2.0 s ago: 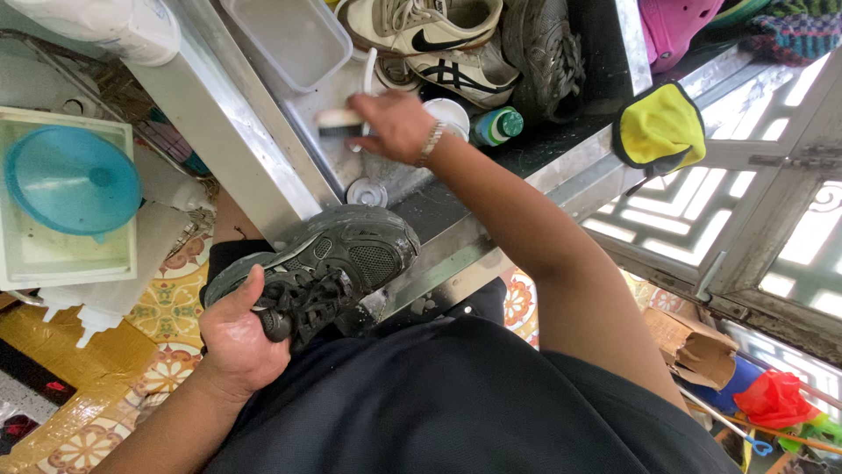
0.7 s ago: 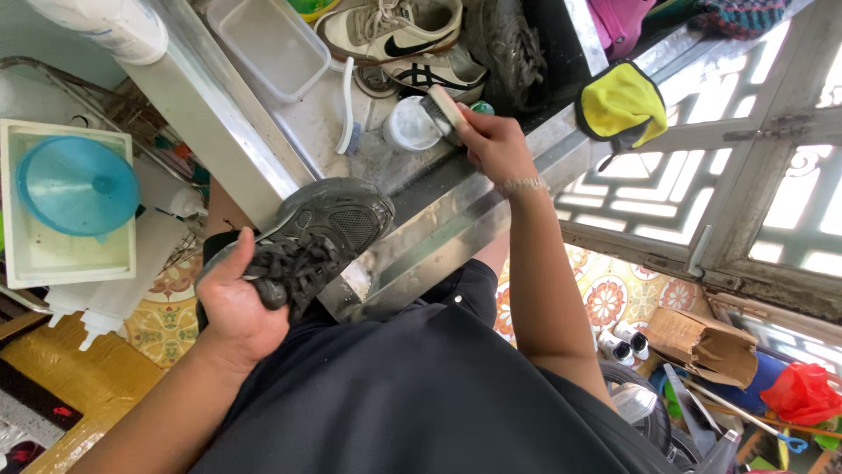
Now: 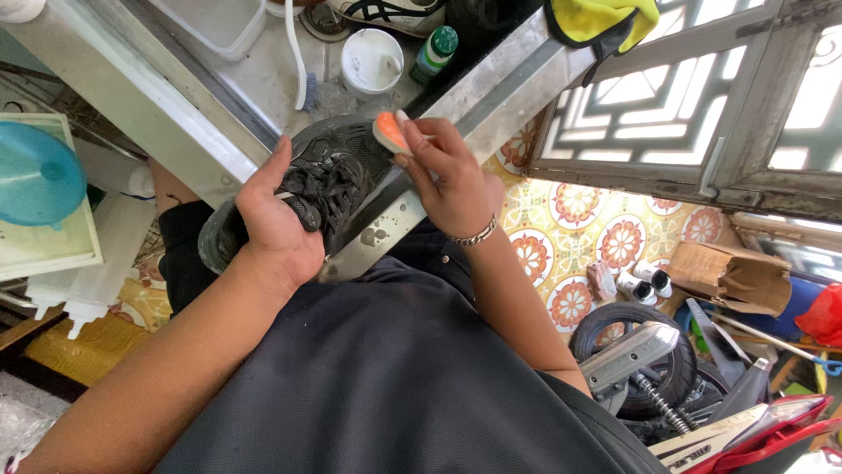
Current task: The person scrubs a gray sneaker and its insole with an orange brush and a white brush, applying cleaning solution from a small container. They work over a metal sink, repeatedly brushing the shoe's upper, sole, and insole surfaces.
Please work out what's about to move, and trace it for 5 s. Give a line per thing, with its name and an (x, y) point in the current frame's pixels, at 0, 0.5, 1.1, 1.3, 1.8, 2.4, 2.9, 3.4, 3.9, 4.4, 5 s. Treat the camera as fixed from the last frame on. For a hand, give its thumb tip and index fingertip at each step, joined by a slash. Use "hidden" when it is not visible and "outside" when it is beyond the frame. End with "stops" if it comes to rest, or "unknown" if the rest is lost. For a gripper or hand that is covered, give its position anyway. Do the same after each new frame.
gray mesh sneaker: (316, 187) (319, 177) (328, 173) (326, 171) (324, 175) (327, 174) (325, 175) (323, 176) (319, 182) (312, 194) (309, 193)
orange scrub brush: (397, 138) (402, 131) (405, 123) (399, 137) (383, 164) (399, 156) (379, 167) (407, 131) (425, 131) (378, 186) (371, 197)
left hand: (282, 137)/(326, 131) (276, 129)/(337, 124) (275, 121)/(337, 118) (277, 122)/(336, 116) (281, 120)/(343, 116) (283, 120)/(341, 117) (287, 117)/(343, 114) (306, 142)/(359, 132) (339, 181)/(357, 156) (388, 245)/(387, 206) (383, 248)/(387, 216)
right hand: (392, 161)/(393, 113) (397, 149)/(397, 103) (400, 139)/(396, 97) (393, 157)/(385, 118) (391, 176)/(379, 134) (400, 167)/(389, 132) (386, 170)/(379, 131) (408, 146)/(405, 101) (413, 150)/(414, 101) (385, 197)/(379, 153) (385, 205)/(392, 197)

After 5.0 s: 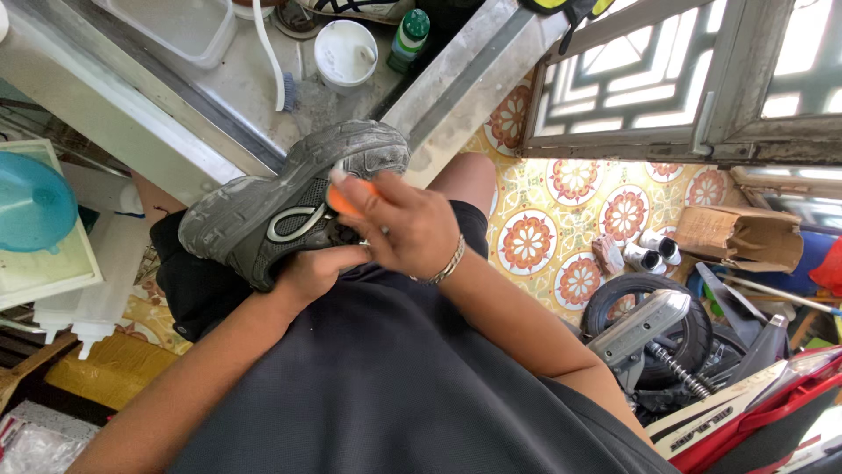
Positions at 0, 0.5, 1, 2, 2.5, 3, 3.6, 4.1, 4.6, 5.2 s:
gray mesh sneaker: (289, 201) (293, 193) (290, 192) (281, 192) (247, 179) (229, 168) (226, 171) (229, 172) (243, 171) (244, 166)
orange scrub brush: (350, 199) (414, 137) (397, 154) (336, 187) (361, 61) (336, 77) (298, 101) (269, 176) (329, 104) (317, 105)
left hand: (370, 249)/(371, 215) (363, 243)/(368, 214) (319, 203)/(335, 190) (224, 157)/(279, 145) (154, 172)/(191, 138) (127, 157)/(222, 128) (137, 148)/(233, 124) (141, 140)/(230, 120) (161, 146)/(241, 126) (149, 139)/(240, 118)
right hand: (366, 205)/(371, 197) (404, 155)/(412, 116) (387, 166)/(390, 133) (345, 193)/(333, 161) (364, 79)/(359, 34) (333, 73)/(333, 67) (314, 135)/(294, 64) (298, 204)/(257, 153) (331, 125)/(325, 67) (324, 127)/(309, 64)

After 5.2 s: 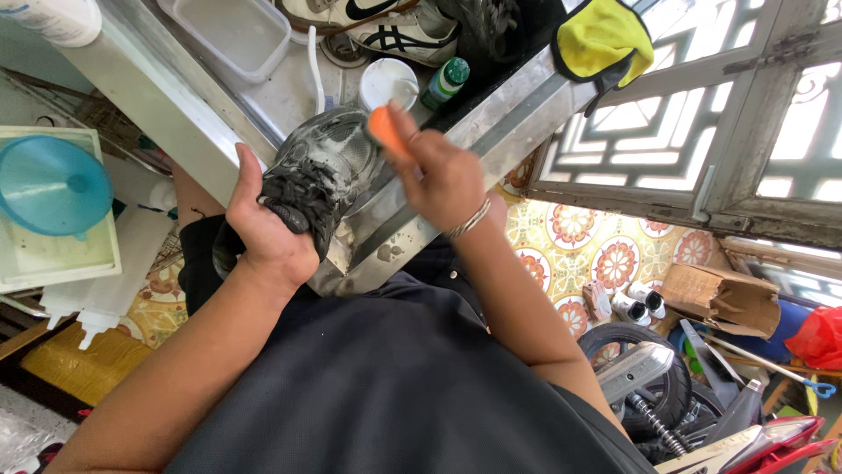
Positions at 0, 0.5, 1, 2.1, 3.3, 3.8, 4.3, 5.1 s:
gray mesh sneaker: (311, 178) (310, 179) (307, 181) (312, 181) (378, 162) (380, 172) (387, 171) (388, 168)
orange scrub brush: (388, 133) (374, 155) (353, 171) (392, 126) (375, 202) (407, 170) (406, 187) (389, 208)
left hand: (237, 144)/(312, 134) (234, 148)/(312, 135) (236, 151)/(319, 143) (223, 153)/(296, 129) (254, 132)/(355, 130) (271, 133)/(362, 109) (278, 119)/(388, 117) (286, 106)/(393, 107)
right hand: (388, 153)/(391, 98) (382, 175)/(368, 124) (364, 200)/(349, 146) (387, 151)/(378, 92) (384, 227)/(381, 179) (404, 190)/(410, 142) (409, 197)/(405, 168) (388, 225)/(394, 184)

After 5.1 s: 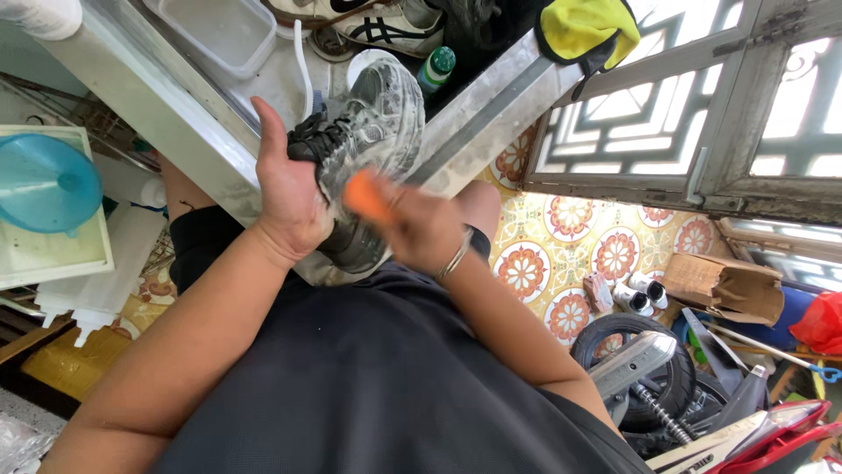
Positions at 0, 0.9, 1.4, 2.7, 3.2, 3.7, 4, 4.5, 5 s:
gray mesh sneaker: (362, 155) (368, 161) (374, 166) (382, 164) (384, 164) (372, 161) (315, 170) (287, 176) (227, 158)
orange scrub brush: (368, 198) (393, 178) (415, 188) (440, 146) (411, 178) (420, 175) (388, 169) (359, 151) (394, 60)
left hand: (253, 94)/(365, 94) (268, 104)/(377, 104) (276, 113)/(383, 112) (274, 115)/(379, 111) (300, 128)/(399, 129) (329, 168)/(397, 160) (360, 215)/(363, 215) (315, 203)/(312, 239) (320, 237)/(310, 208)
right hand: (369, 215)/(371, 172) (400, 196)/(403, 165) (412, 195)/(413, 167) (430, 160)/(449, 117) (412, 194)/(418, 157) (415, 191)/(427, 149) (400, 195)/(397, 147) (375, 173)/(361, 126) (395, 81)/(393, 27)

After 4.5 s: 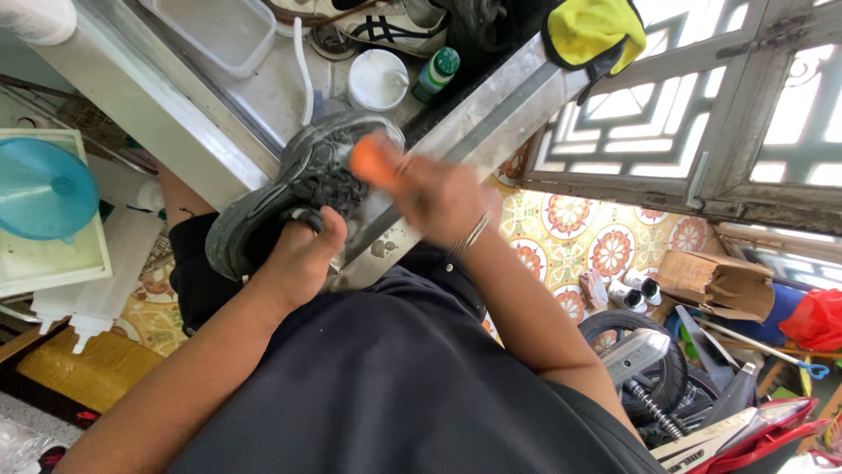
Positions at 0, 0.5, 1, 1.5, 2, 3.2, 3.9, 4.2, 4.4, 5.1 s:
gray mesh sneaker: (303, 187) (241, 166) (262, 189) (311, 195) (308, 186) (310, 186) (306, 181) (309, 183) (311, 183) (327, 169)
orange scrub brush: (376, 162) (402, 57) (352, 79) (376, 156) (350, 207) (388, 168) (357, 190) (380, 181) (405, 173) (415, 177)
left hand: (333, 217)/(326, 249) (335, 249)/(322, 216) (342, 268)/(334, 233) (379, 255)/(363, 267) (382, 252)/(376, 244) (381, 253)/(348, 254) (381, 253)/(384, 235) (375, 252)/(376, 246) (359, 264)/(365, 252) (317, 215)/(362, 185)
right hand: (391, 184)/(381, 138) (410, 86)/(410, 32) (362, 90)/(373, 81) (401, 172)/(406, 142) (375, 214)/(373, 188) (394, 195)/(394, 160) (370, 218)/(364, 172) (381, 212)/(379, 183) (396, 193)/(399, 157) (394, 203)/(396, 176)

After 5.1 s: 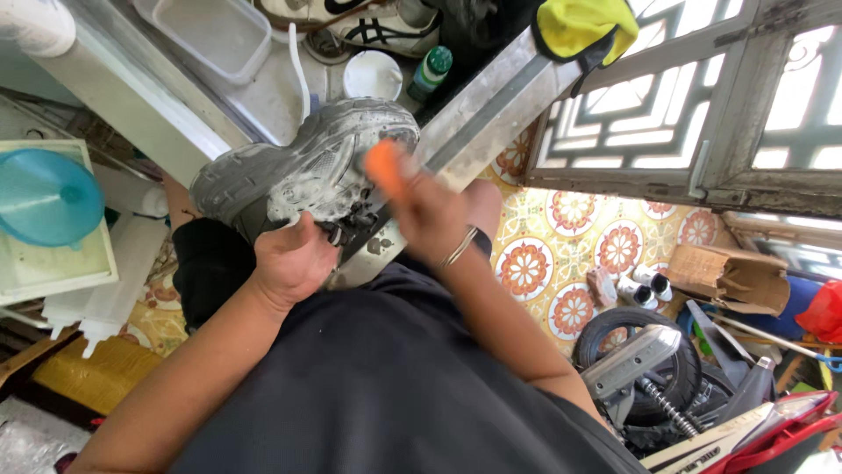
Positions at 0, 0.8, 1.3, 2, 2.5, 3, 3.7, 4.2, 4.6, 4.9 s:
gray mesh sneaker: (311, 169) (325, 151) (323, 154) (317, 157) (316, 163) (218, 130) (190, 115) (207, 121) (218, 126) (219, 132)
orange scrub brush: (387, 169) (357, 212) (372, 178) (334, 228) (382, 171) (336, 103) (319, 136) stops
white long-handled brush: (300, 72) (300, 72) (300, 72) (300, 72) (300, 72) (300, 72) (352, 47) (370, 49) (372, 66) hidden
left hand: (301, 212)/(346, 184) (230, 173)/(338, 144) (210, 177)/(330, 145) (186, 172)/(314, 148) (191, 184)/(319, 153) (88, 163)/(184, 123) (144, 133)/(159, 118) (149, 118)/(185, 106) (165, 116)/(198, 105) (168, 119)/(202, 107)
right hand: (379, 200)/(377, 173) (366, 225)/(362, 179) (379, 205)/(372, 162) (364, 238)/(349, 200) (378, 192)/(369, 149) (351, 126)/(337, 84) (378, 86)/(378, 73) (411, 81)/(403, 54) (388, 83)/(379, 72) (381, 87)/(378, 86)

